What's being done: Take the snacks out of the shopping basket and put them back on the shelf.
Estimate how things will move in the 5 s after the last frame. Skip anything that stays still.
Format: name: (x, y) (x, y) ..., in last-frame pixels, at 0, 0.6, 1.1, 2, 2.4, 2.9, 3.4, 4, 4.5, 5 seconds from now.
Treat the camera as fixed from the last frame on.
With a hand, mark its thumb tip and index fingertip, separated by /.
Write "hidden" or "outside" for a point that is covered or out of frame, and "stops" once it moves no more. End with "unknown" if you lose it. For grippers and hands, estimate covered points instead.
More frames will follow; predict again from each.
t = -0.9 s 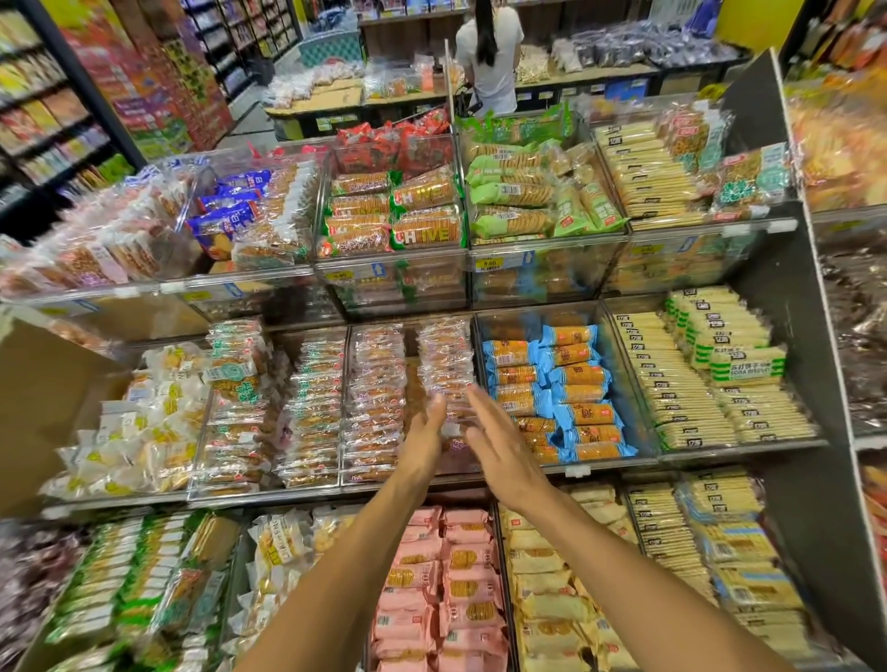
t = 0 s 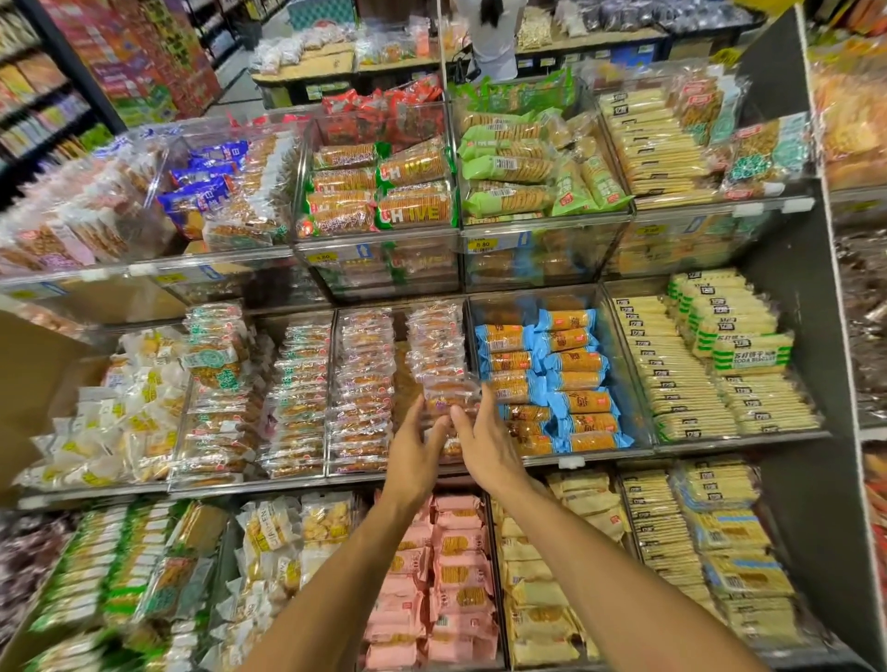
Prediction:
left hand: (448, 416)/(424, 394) (425, 387)/(419, 381) (420, 383)/(405, 369) (425, 364)/(418, 347) (273, 370)/(255, 354) outside outside outside outside outside
right hand: (455, 405)/(485, 379) (473, 385)/(485, 378) (473, 373)/(488, 364) (466, 361)/(484, 339) (348, 347)/(360, 316) outside outside outside outside outside

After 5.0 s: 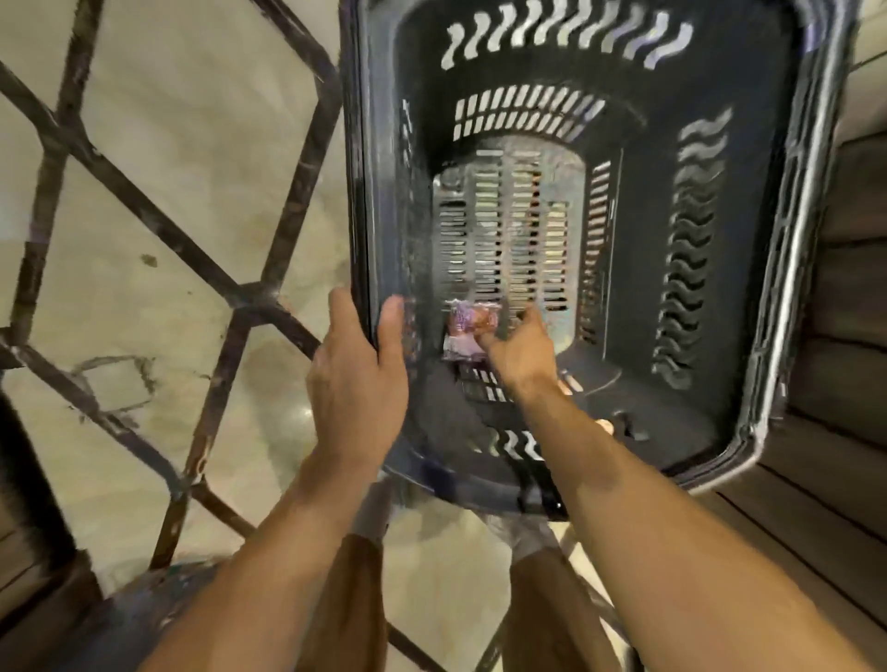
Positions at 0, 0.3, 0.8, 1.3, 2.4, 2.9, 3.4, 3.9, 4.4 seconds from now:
clear snack packet with pink-purple label: (470, 330) (475, 329) (481, 330) (614, 224) hidden hidden hidden hidden hidden
left hand: (395, 300)/(370, 302) (401, 310)/(386, 303) (401, 310)/(379, 304) (373, 179)/(265, 36) unknown
right hand: (480, 331)/(520, 319) (454, 330)/(497, 329) (467, 331)/(492, 327) (596, 220)/(582, 223) unknown

